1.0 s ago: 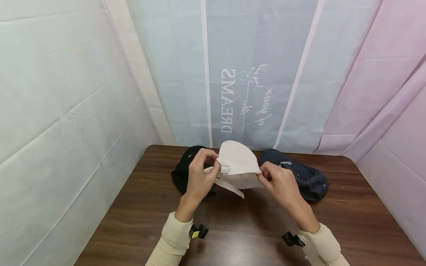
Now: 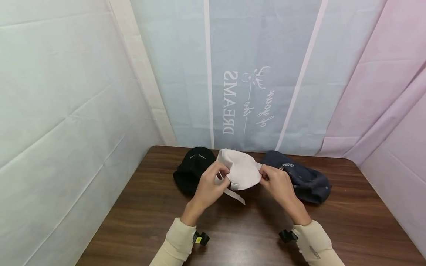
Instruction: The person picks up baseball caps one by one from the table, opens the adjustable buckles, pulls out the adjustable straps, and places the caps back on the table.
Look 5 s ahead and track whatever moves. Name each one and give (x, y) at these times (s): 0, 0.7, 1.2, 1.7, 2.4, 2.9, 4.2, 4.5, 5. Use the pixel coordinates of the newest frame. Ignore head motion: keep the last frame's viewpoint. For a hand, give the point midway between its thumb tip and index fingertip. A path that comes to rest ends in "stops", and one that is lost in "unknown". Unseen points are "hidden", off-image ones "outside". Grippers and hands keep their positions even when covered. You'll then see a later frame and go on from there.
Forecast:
left hand: (230, 177) (235, 185) (239, 189) (239, 191) (239, 192) (241, 190) (261, 181) (266, 181) (278, 179)
right hand: (265, 178) (265, 181) (261, 179) (259, 180) (260, 182) (261, 184) (279, 180) (287, 179) (306, 179)

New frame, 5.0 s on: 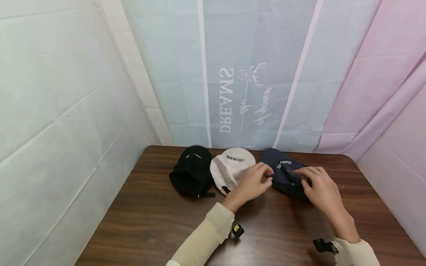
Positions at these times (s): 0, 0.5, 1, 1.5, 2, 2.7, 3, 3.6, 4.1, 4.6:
navy blue baseball cap: (293, 173) (293, 173) (294, 175) (290, 175) (287, 176) (284, 178) (282, 179) (283, 182) stops
left hand: (276, 178) (288, 180) (291, 182) (286, 180) (282, 177) (277, 172) (275, 170) (273, 168) (273, 167) (274, 175)
right hand: (304, 177) (318, 180) (313, 182) (307, 180) (307, 178) (301, 172) (299, 169) (300, 166) stops

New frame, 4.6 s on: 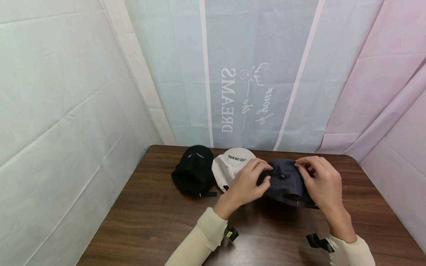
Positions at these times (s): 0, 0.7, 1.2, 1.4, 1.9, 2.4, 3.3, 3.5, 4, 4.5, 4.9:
navy blue baseball cap: (286, 182) (286, 182) (285, 181) (284, 180) (280, 177) (277, 177) (266, 203) (263, 202) (257, 203) (253, 203) (253, 203)
left hand: (276, 174) (283, 193) (279, 189) (278, 185) (273, 176) (272, 172) (264, 170) (260, 170) (252, 167) (248, 165) (247, 166)
right hand: (303, 164) (302, 164) (299, 165) (300, 165) (293, 179) (293, 179) (285, 174) (282, 174) (274, 174) stops

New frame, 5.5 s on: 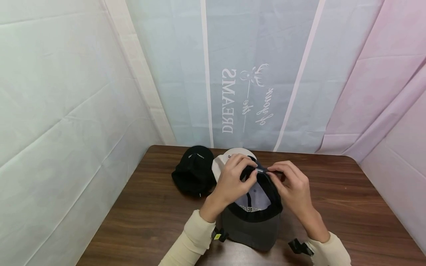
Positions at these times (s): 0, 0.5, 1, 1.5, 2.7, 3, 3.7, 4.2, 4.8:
right hand: (273, 171) (276, 172) (266, 175) (262, 180) (266, 181) stops

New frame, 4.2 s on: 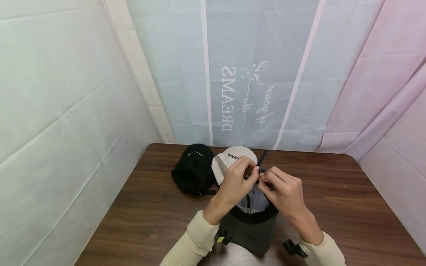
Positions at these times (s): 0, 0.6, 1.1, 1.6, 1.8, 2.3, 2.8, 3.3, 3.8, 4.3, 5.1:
navy blue baseball cap: (249, 208) (247, 209) (247, 210) (248, 211) (247, 211) (247, 211) (247, 211) (246, 211) (245, 213) (244, 214) (243, 216)
left hand: (261, 171) (255, 166) (257, 166) (260, 172) (258, 172) (252, 175) (246, 173) (241, 171) (251, 174) stops
right hand: (267, 182) (267, 182) (266, 178) (265, 176) (264, 177) (261, 178) (264, 178) (264, 178) (261, 177) (258, 177) (258, 179)

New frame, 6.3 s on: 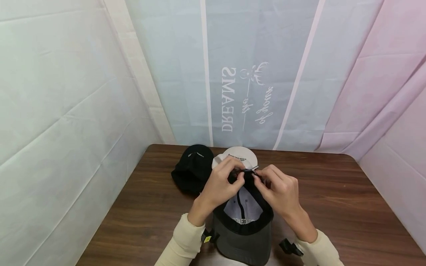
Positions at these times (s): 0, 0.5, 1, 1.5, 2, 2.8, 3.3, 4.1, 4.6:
navy blue baseball cap: (243, 216) (243, 217) (242, 217) (242, 217) (242, 218) (241, 217) (242, 217) (236, 208) (231, 201)
left hand: (247, 173) (251, 175) (248, 175) (245, 174) (238, 170) (237, 172) (243, 174) (228, 162) (221, 159)
right hand: (260, 177) (256, 178) (256, 179) (257, 177) (265, 177) (266, 178) (264, 179) (253, 188) (260, 203)

